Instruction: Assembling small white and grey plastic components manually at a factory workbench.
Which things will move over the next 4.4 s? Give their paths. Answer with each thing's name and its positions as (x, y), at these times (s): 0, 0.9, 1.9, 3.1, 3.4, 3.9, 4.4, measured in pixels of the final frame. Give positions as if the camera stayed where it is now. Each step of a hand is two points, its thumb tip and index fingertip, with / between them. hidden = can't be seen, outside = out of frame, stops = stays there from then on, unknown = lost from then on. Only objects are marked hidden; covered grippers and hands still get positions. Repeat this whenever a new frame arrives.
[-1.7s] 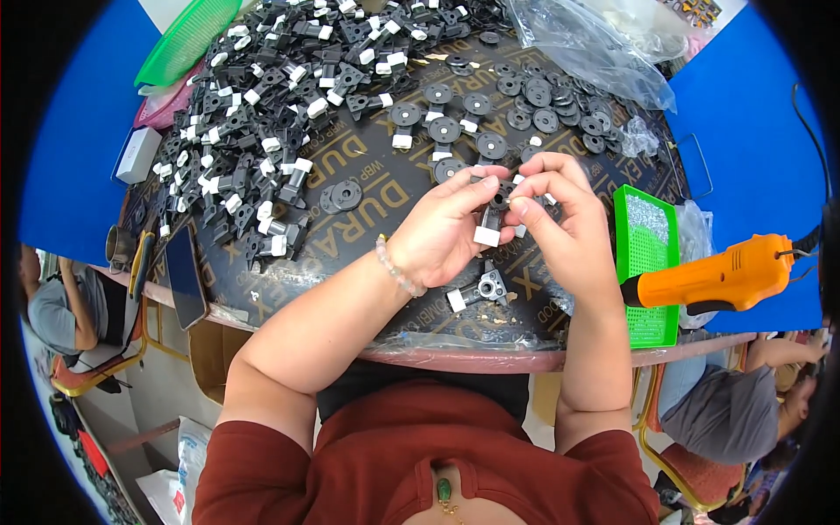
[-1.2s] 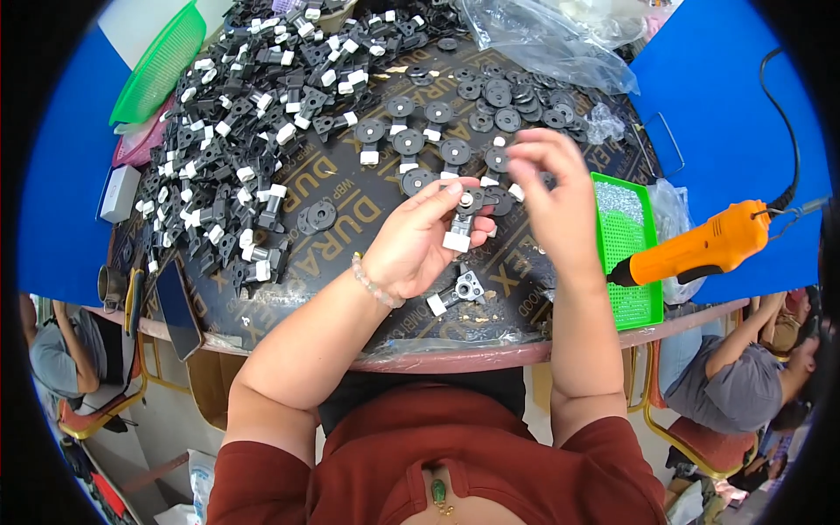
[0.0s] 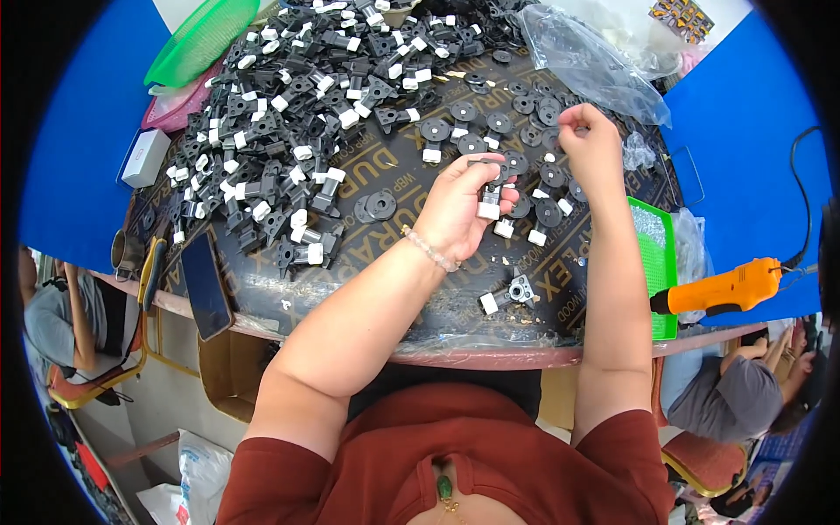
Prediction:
grey plastic bracket with white tip: (493, 185) (505, 194) (394, 155) stops
grey plastic disc: (567, 127) (516, 174) (397, 141) stops
grey plastic bracket with white tip: hidden hidden (325, 241) (471, 171) (450, 172) (460, 189) (483, 205)
left hand: (491, 166)/(502, 159) (484, 165)/(509, 155) (335, 254)/(320, 224) (484, 187)/(470, 133) (447, 161)/(453, 156) (458, 178)/(465, 176) (478, 195)/(492, 179)
right hand: (569, 130)/(566, 124) (514, 198)/(522, 155) (403, 157)/(390, 123) (556, 238)/(557, 222) (589, 267)/(592, 257) (587, 262)/(585, 264) (569, 231)/(570, 229)

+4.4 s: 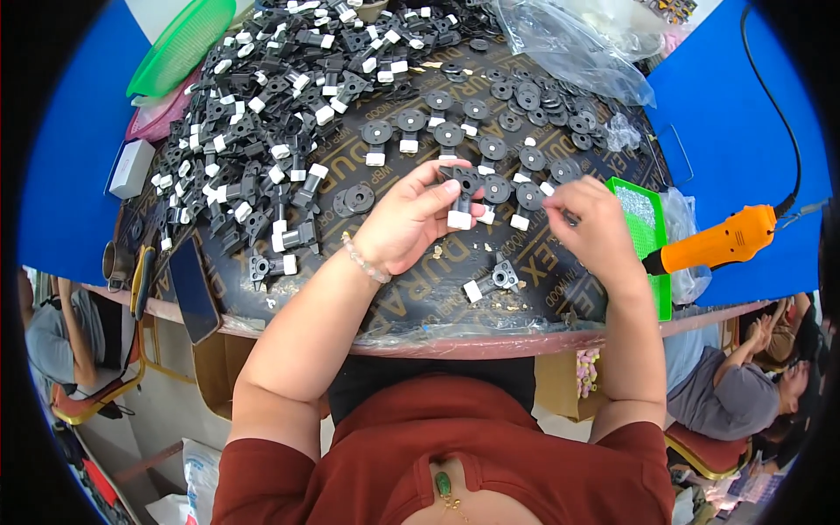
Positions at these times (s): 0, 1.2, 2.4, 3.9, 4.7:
grey plastic bracket with white tip: (462, 192) (440, 188) (445, 175) hidden (427, 144)
grey plastic disc: hidden hidden (463, 146) (527, 118) hidden
left hand: (455, 181)/(470, 165) (435, 172)/(451, 160) (424, 160)/(446, 148) (419, 158)/(434, 144) (409, 154)/(409, 135)
right hand: (552, 213)/(553, 211) (508, 127)/(518, 115) (475, 163)/(474, 136) (503, 123)/(514, 104) (431, 151)/(440, 127)

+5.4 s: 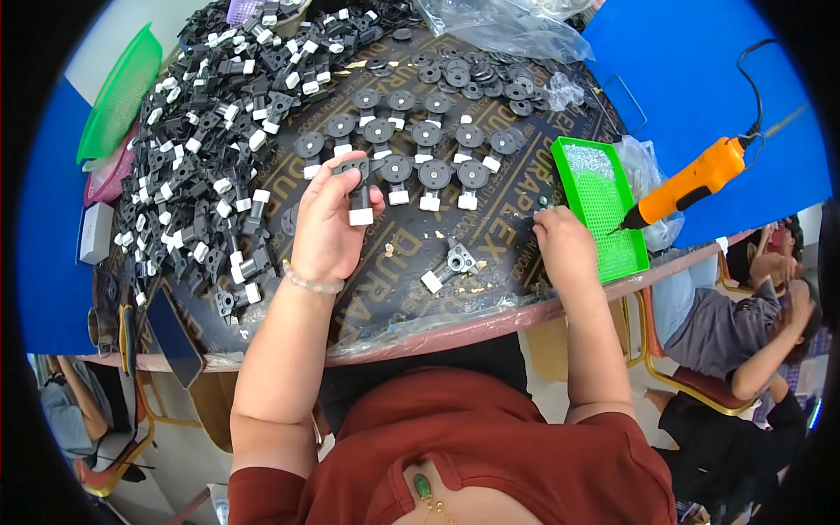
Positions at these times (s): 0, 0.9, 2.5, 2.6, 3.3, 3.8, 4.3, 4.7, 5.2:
grey plastic bracket with white tip: (357, 186) (387, 180) (372, 193) (372, 193) (384, 182) (378, 175) (381, 191) stops
grey plastic disc: hidden hidden (524, 134) (523, 132) (399, 152) (400, 143) (392, 171) stops
left hand: (353, 171)/(362, 154) (383, 186)/(385, 152) (376, 183)/(383, 166) (376, 183)/(382, 166) (364, 172)/(379, 153) (358, 165)/(374, 149) (365, 171)/(387, 154) stops
right hand: (541, 224)/(542, 220) (487, 167)/(488, 167) (529, 153)/(519, 122) (528, 146)/(520, 115) (409, 175)/(398, 135) (404, 167)/(401, 142) (406, 192)/(385, 150) stops

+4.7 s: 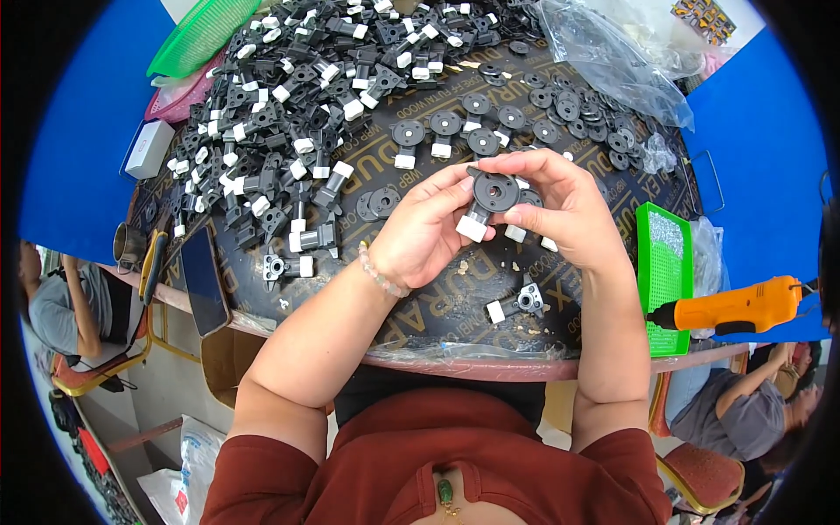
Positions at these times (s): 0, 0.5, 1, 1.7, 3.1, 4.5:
grey plastic bracket with white tip: (480, 207) (484, 210) (468, 222) (467, 213) (490, 304) (478, 200)
grey plastic disc: (496, 190) (494, 189) (480, 205) (471, 192) (364, 206) (363, 236)
left hand: (470, 180)/(494, 171) (470, 178)/(492, 170) (482, 199)/(488, 184) (468, 188)/(467, 165) (506, 308)/(523, 277) (476, 202)/(486, 172)
right hand: (505, 220)/(495, 169) (504, 216)/(496, 165) (567, 149)/(564, 134) (479, 227)/(474, 155) (386, 218)/(366, 193) (591, 272)/(591, 267)

